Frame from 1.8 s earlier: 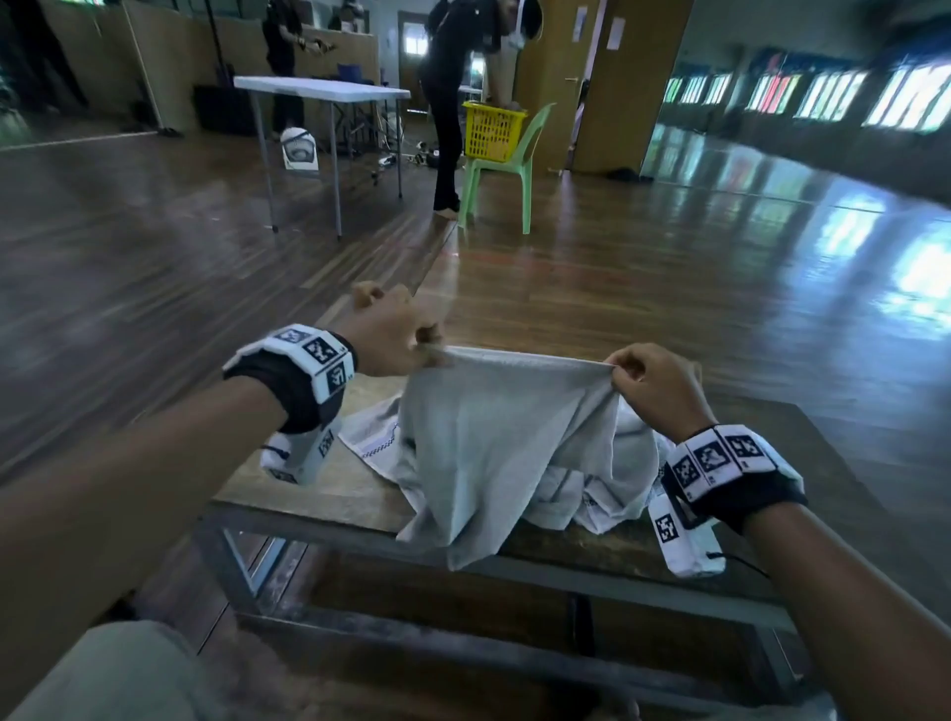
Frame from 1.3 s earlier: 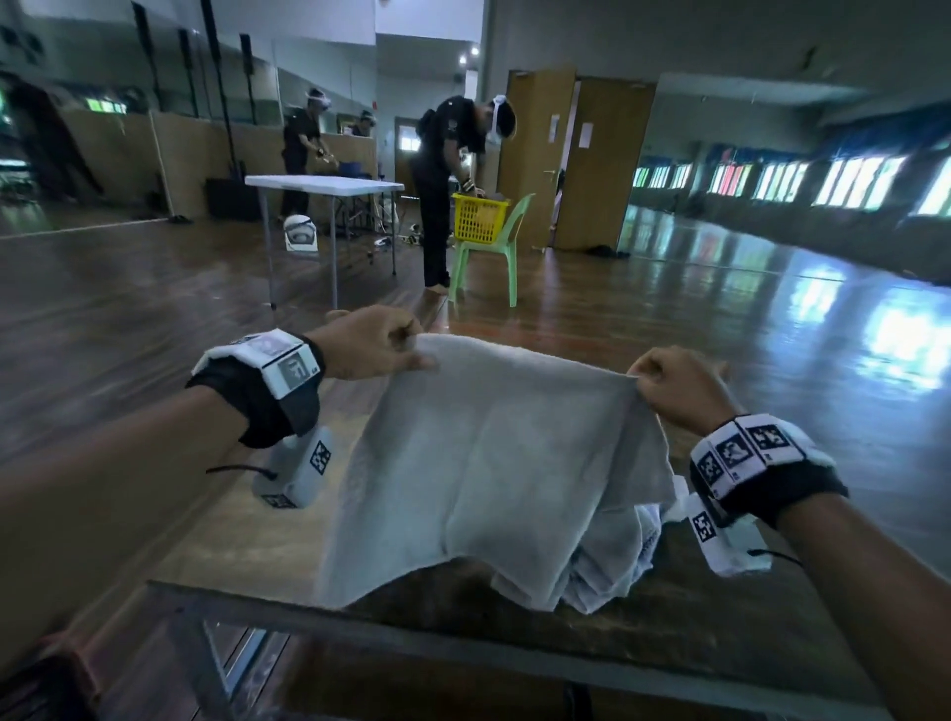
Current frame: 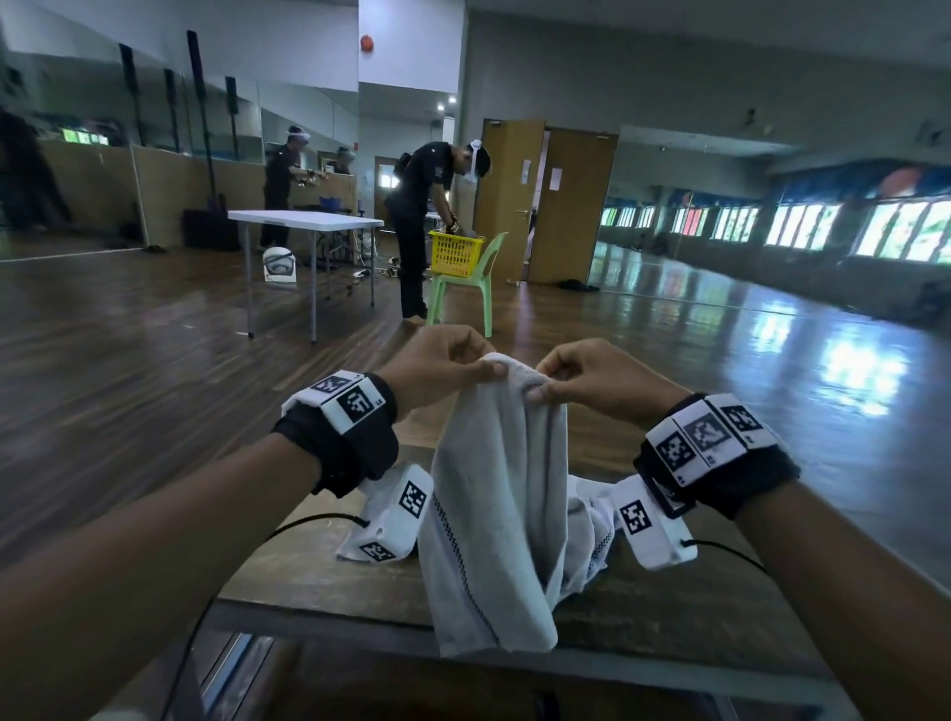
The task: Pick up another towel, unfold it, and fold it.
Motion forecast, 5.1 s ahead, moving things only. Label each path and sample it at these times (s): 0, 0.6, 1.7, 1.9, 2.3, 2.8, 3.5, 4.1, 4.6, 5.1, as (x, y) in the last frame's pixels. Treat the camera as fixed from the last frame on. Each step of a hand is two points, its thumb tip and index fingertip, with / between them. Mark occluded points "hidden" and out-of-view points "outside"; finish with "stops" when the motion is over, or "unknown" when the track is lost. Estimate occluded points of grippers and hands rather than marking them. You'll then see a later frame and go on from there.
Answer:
light grey towel with checkered stripe: (498, 505) (472, 473) (489, 515) (504, 515) (524, 489) (548, 415) (506, 405) (520, 242) (508, 338) (474, 565)
left hand: (505, 369)/(495, 366) (409, 373)/(390, 367) (485, 390)/(479, 392) (467, 416)/(453, 420) (364, 395)/(364, 403) (339, 107)/(340, 109) (361, 140)/(352, 151) outside (371, 121)/(368, 130) (358, 464)/(349, 469)
right hand: (525, 399)/(532, 390) (596, 361)/(602, 363) (514, 371)/(516, 370) (541, 346)/(545, 351) (625, 338)/(628, 343) (797, 121)/(813, 108) (729, 169)/(721, 170) (761, 41)/(757, 33) (727, 176)/(716, 167) (621, 488)/(619, 487)

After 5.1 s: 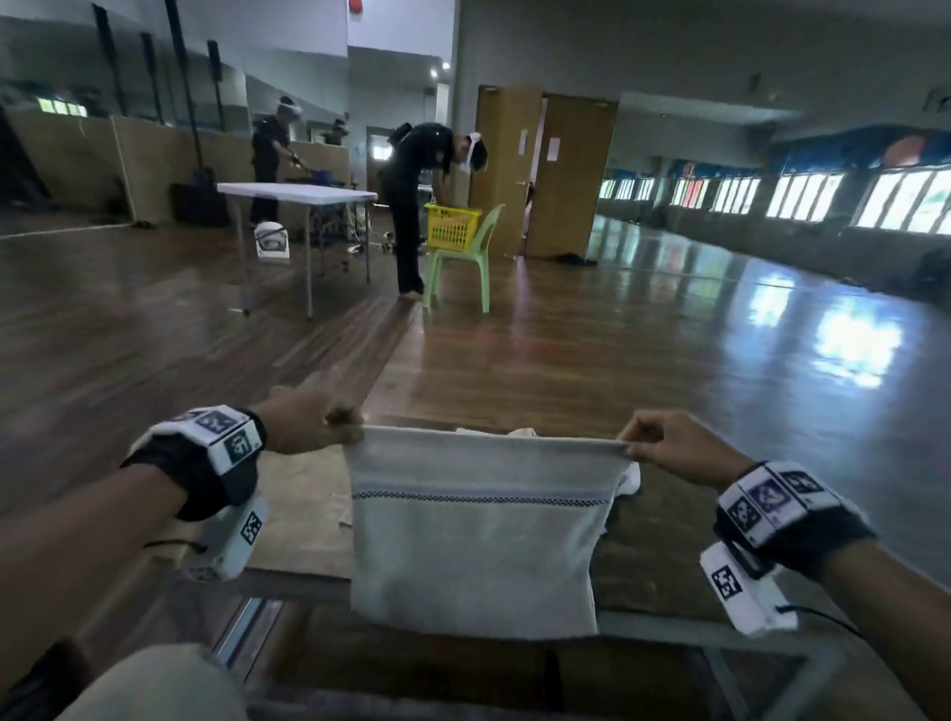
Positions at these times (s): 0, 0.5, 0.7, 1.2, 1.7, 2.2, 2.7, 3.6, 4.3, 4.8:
light grey towel with checkered stripe: (478, 528) (479, 550) (478, 542) (475, 547) (475, 536) (473, 530) (478, 524) (486, 532) (480, 529) (473, 551)
left hand: (361, 432)/(353, 436) (377, 480)/(374, 487) (385, 463)/(388, 467) (404, 469)/(401, 472) (395, 452)/(394, 453) (382, 451)/(383, 450) (373, 437)/(376, 438) (379, 398)/(373, 397) (357, 537)/(353, 533) (360, 551)/(365, 543)
right hand: (624, 452)/(621, 452) (585, 495)/(583, 495) (570, 463)/(568, 463) (548, 463)/(545, 460) (548, 457)/(544, 456) (561, 449)/(556, 445) (595, 449)/(587, 448) (634, 442)/(630, 442) (614, 547)/(611, 550) (585, 569)/(579, 568)

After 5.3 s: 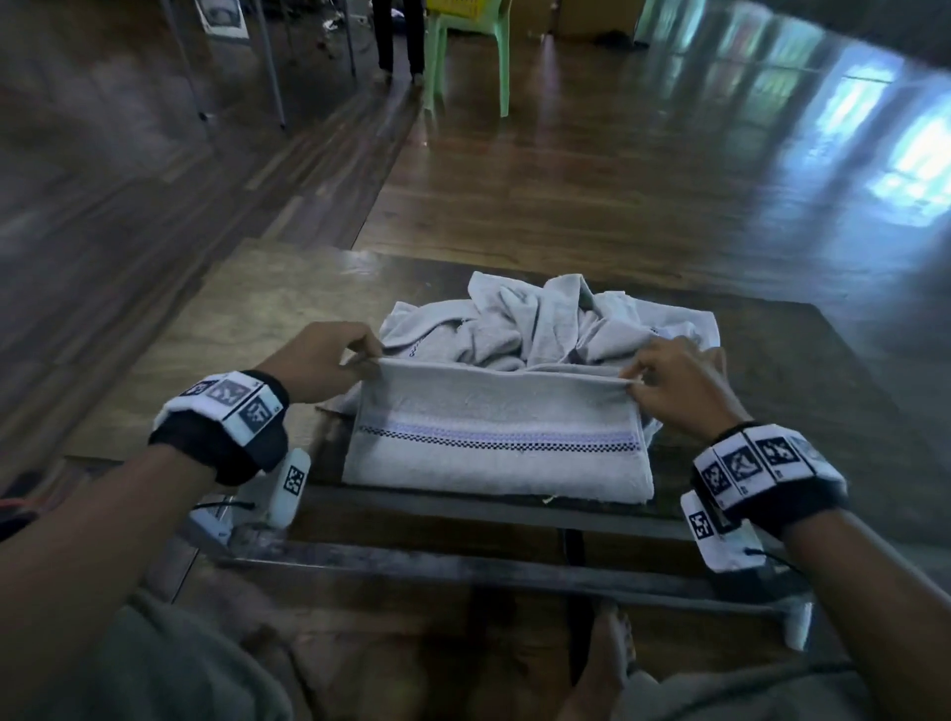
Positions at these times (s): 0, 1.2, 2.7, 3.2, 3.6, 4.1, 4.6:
left hand: (371, 368)/(374, 364) (363, 376)/(367, 369) (342, 504)/(337, 484) (439, 501)/(445, 492) (395, 480)/(371, 487) (468, 432)/(463, 384) (411, 428)/(386, 381)
right hand: (633, 389)/(619, 386) (649, 389)/(641, 379) (626, 509)/(625, 492) (528, 492)/(529, 488) (598, 466)/(610, 476) (501, 428)/(509, 375) (561, 426)/(574, 380)

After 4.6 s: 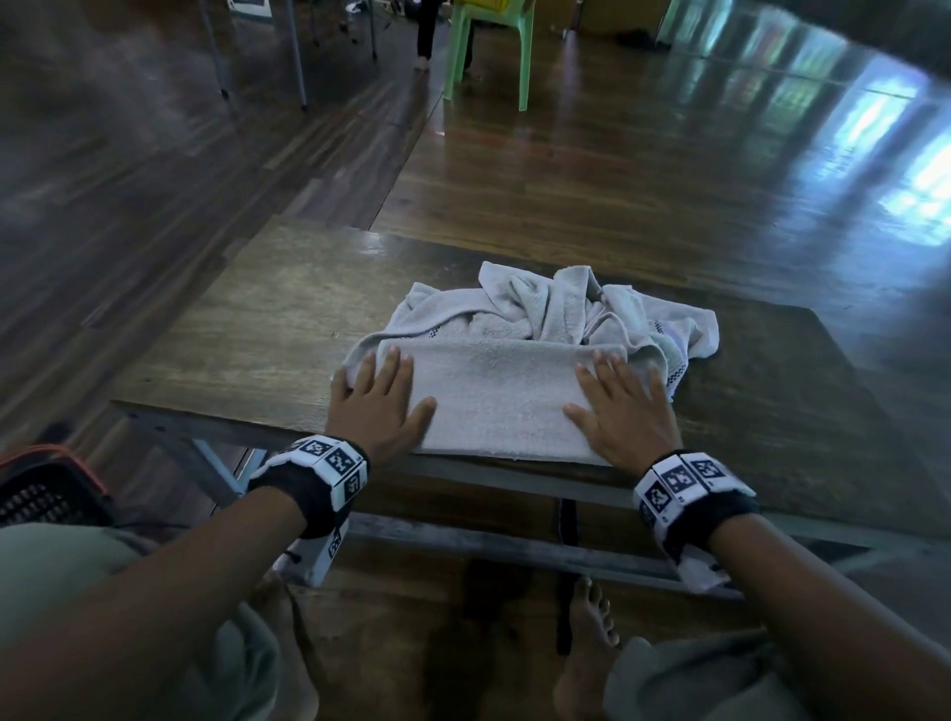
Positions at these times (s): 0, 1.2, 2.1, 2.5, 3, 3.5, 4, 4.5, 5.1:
light grey towel with checkered stripe: (501, 398) (484, 403) (525, 391) (520, 404) (527, 408) (543, 426) (553, 368) (527, 366) (519, 438)
left hand: (432, 396)/(409, 353) (373, 421)/(357, 420) (525, 443)/(524, 426) (550, 491)/(554, 468) (566, 506)/(569, 492) (566, 378)/(564, 362) (572, 318)/(555, 306) (507, 300)/(492, 291) (465, 380)/(452, 376)
right hand: (569, 402)/(582, 363) (379, 326)/(379, 329) (572, 329)/(571, 338) (587, 379)/(589, 371) (594, 388)/(594, 376) (592, 395)/(608, 391) (595, 332)/(595, 302) (606, 334)/(604, 316) (559, 377)/(558, 363)

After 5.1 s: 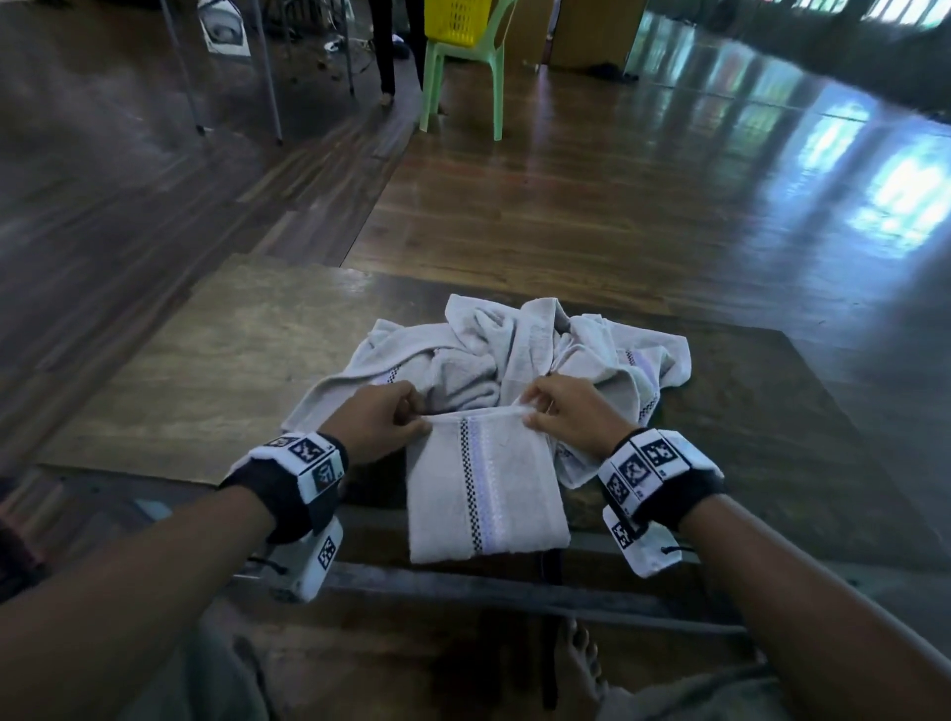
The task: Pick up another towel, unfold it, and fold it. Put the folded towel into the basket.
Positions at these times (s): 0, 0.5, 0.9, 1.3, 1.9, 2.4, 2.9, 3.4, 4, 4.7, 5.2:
light grey towel with checkered stripe: (484, 483) (490, 481) (494, 482) (494, 482) (495, 477) (496, 479) (504, 476) (490, 477) (491, 475) (492, 475) (434, 350)
left hand: (426, 423)/(413, 419) (439, 416)/(437, 413) (450, 424)/(454, 417) (449, 420)/(448, 423) (444, 406)/(440, 411) (477, 408)/(476, 410) (489, 442)/(490, 424) (458, 449)/(445, 406) (445, 469)/(425, 483) (443, 451)/(437, 449) (348, 307)/(355, 293)
right hand: (524, 417)/(524, 401) (539, 411)/(542, 414) (544, 421)/(547, 408) (545, 422)/(550, 418) (545, 413)/(538, 416) (517, 437)/(516, 411) (515, 455)/(520, 415) (523, 453)/(531, 411) (535, 449)/(557, 490) (541, 457)/(543, 469) (527, 327)/(520, 331)

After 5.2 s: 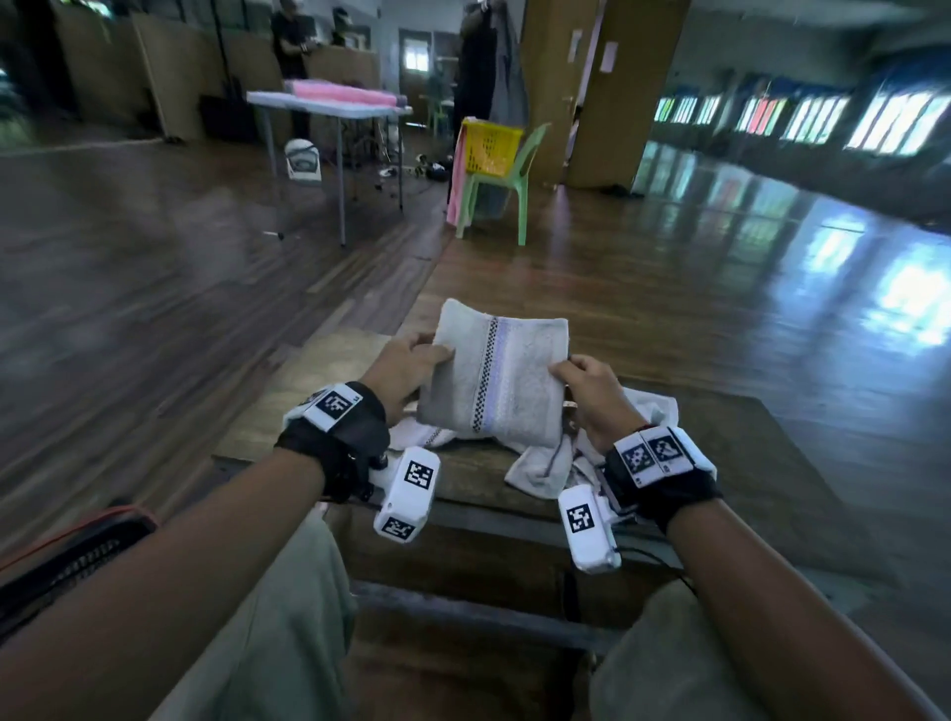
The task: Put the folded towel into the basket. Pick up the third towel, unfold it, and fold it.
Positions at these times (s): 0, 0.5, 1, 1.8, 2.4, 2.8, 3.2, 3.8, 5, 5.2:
light grey towel with checkered stripe: (495, 375) (335, 333) outside (94, 645) (101, 651) (99, 647) (108, 653) (70, 636) hidden hidden
left hand: (452, 347)/(452, 342) (262, 310)/(266, 300) outside (34, 676)/(33, 672) (43, 681)/(38, 681) (60, 656)/(34, 643) (82, 655)/(52, 641) (25, 625)/(17, 647) (476, 348)/(453, 346) (511, 385)/(495, 383)
right hand: (548, 363)/(544, 367) (413, 296)/(414, 290) (82, 413)/(87, 402) (129, 604)/(136, 611) (130, 608)/(131, 614) (123, 622)/(107, 594) (120, 636)/(122, 602) (81, 610)/(109, 599) (546, 364)/(559, 373) (571, 400)/(581, 401)

